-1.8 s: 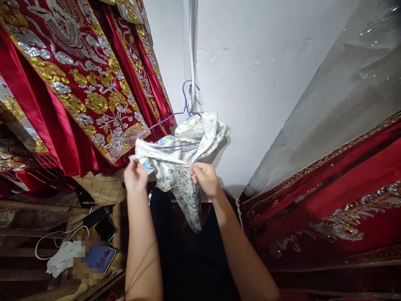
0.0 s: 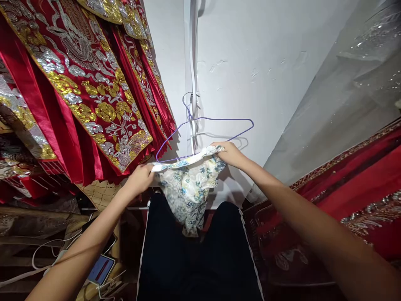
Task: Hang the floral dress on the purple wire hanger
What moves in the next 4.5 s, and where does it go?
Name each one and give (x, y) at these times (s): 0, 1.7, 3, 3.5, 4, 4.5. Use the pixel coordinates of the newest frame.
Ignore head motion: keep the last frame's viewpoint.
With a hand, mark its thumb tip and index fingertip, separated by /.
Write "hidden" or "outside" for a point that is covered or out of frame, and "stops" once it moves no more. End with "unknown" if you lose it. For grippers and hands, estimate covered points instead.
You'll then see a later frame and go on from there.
white and blue floral dress: (190, 186) (197, 176) (193, 209) (200, 172) (190, 172) (188, 171)
purple wire hanger: (199, 130) (195, 130) (196, 143) (212, 126) (193, 135) (193, 135)
left hand: (158, 172)/(157, 170) (157, 138)/(161, 134) (217, 136)/(222, 141) unknown
right hand: (219, 155)/(208, 153) (233, 149)/(222, 149) (192, 168)/(198, 141) (218, 139)/(233, 116) (209, 177)/(209, 171) (201, 193)/(201, 190)

